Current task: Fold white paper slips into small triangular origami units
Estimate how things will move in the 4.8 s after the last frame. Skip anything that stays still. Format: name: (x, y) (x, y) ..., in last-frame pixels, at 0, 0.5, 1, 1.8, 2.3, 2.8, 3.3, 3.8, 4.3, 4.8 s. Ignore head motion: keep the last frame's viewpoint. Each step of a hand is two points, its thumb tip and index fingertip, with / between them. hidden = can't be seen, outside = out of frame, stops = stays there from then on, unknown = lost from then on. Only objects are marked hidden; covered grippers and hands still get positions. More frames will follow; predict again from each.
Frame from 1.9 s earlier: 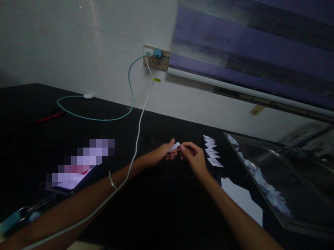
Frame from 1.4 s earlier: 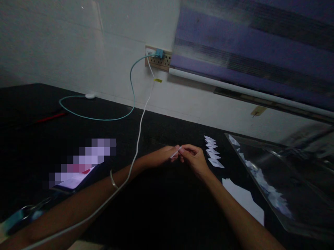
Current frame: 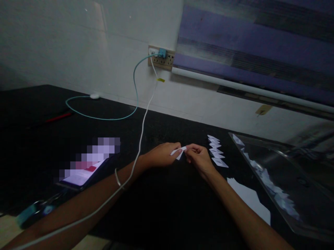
left hand: (182, 151)/(179, 155) (180, 145)/(177, 150) (181, 146)/(180, 152) (183, 150)/(181, 157) (180, 149)/(185, 157) (181, 147)/(183, 155) (183, 153)/(185, 149) (184, 151)/(185, 148) (184, 153)/(186, 148) (186, 141)/(186, 156)
right hand: (184, 151)/(184, 151) (187, 145)/(186, 144) (186, 146)/(183, 145) (184, 148)/(183, 150) (185, 147)/(184, 154) (186, 146)/(184, 147) (185, 146)/(187, 150) (184, 147)/(185, 149) (183, 153)/(184, 149) (187, 152)/(186, 153)

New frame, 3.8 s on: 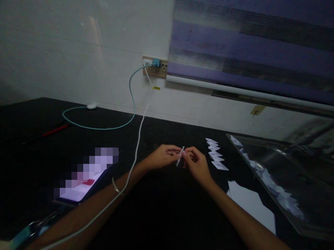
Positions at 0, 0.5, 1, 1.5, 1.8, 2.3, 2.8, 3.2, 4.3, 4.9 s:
left hand: (183, 157)/(184, 153) (183, 159)/(185, 153) (184, 147)/(186, 162) (185, 159)/(184, 168) (185, 159)/(184, 170) (184, 154)/(187, 167) (184, 157)/(177, 172) (184, 156)/(179, 163) (182, 154)/(180, 155) (180, 153)/(180, 147)
right hand: (183, 153)/(184, 155) (182, 158)/(183, 155) (186, 158)/(186, 159) (184, 161)/(183, 155) (181, 155)/(183, 162) (185, 153)/(187, 163) (183, 153)/(183, 163) (182, 154)/(180, 161) (185, 155)/(184, 153) (184, 152)/(186, 150)

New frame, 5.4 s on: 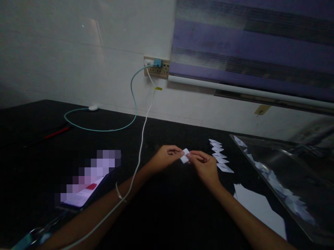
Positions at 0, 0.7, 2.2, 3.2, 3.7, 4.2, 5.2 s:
small folded white paper: (185, 156) (184, 157) (186, 157) (187, 158) (185, 159) (187, 162) (185, 163)
left hand: (185, 154)/(184, 153) (184, 153)/(184, 157) (187, 161)/(188, 156) (184, 158)/(186, 163) (183, 148)/(184, 163) (184, 168)/(181, 172) (167, 153)/(159, 147)
right hand: (187, 155)/(187, 154) (190, 153)/(187, 157) (190, 158)/(189, 153) (190, 160)/(191, 156) stops

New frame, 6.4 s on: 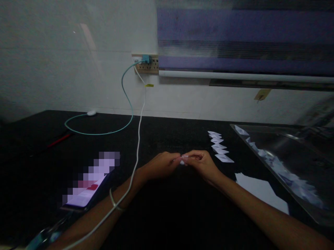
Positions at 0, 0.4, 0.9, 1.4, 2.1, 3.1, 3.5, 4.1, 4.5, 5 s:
small folded white paper: (183, 160) (183, 162) (181, 160) (182, 162) (180, 158) (178, 163) (178, 164) (179, 160) (180, 162) (184, 164)
left hand: (180, 160)/(177, 167) (182, 162)/(181, 169) (181, 166)/(178, 166) (179, 166)/(176, 168) (185, 165)/(177, 159) (179, 163)/(180, 164) (177, 163)/(180, 163) (181, 164)/(179, 165) (183, 164)/(181, 163) (183, 163)/(184, 166)
right hand: (182, 159)/(182, 158) (184, 156)/(185, 162) (184, 155)/(185, 161) (184, 157)/(183, 155) (183, 158)/(186, 151) (180, 163)/(181, 157) (180, 164)/(181, 158) (180, 165)/(182, 157) (183, 167)/(180, 160) (186, 165)/(184, 164)

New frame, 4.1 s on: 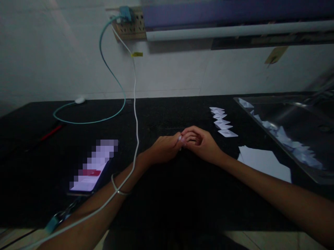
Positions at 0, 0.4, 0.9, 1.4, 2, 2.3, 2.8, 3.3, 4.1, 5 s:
small folded white paper: (180, 140) (182, 142) (186, 143) (185, 145) (185, 146) (184, 146) (183, 142) (180, 144) (183, 145) (184, 144)
left hand: (183, 143)/(181, 144) (185, 143)/(183, 142) (185, 142)/(186, 145) (184, 145)/(186, 150) (186, 142)/(183, 155) (185, 141)/(180, 156) (183, 140)/(181, 156) (184, 146)/(179, 160) (182, 150)/(186, 155) (180, 139)/(177, 146)
right hand: (182, 144)/(183, 136) (185, 146)/(181, 139) (189, 144)/(186, 143) (184, 147)/(187, 150) (186, 149)/(184, 152) (185, 148)/(186, 153) (186, 145)/(188, 152) (184, 141)/(186, 150) (185, 142)/(187, 150) (187, 139)/(189, 146)

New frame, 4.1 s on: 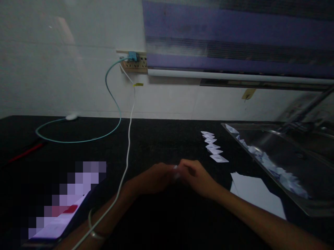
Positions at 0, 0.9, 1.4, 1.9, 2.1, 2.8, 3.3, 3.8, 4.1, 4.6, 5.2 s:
small folded white paper: (176, 172) (177, 170) (174, 161) (175, 161) (177, 163) (178, 165) (176, 166) (182, 166) (180, 166) (180, 163) (181, 159)
left hand: (175, 177)/(179, 183) (173, 165)/(170, 173) (168, 154)/(169, 162) (173, 166)/(175, 168) (173, 167)/(176, 173) (175, 170)/(178, 176) (176, 171)/(177, 177) (176, 174)/(177, 177) (176, 174)/(178, 178) (180, 170)/(180, 175) (181, 166)/(180, 172)
right hand: (178, 168)/(181, 177) (181, 165)/(183, 172) (180, 162)/(183, 167) (181, 170)/(181, 173) (178, 174)/(178, 179) (182, 171)/(180, 172) (177, 170)/(178, 175) (180, 169)/(181, 176) (178, 169)/(179, 177) (178, 167)/(185, 175) (181, 162)/(181, 167)

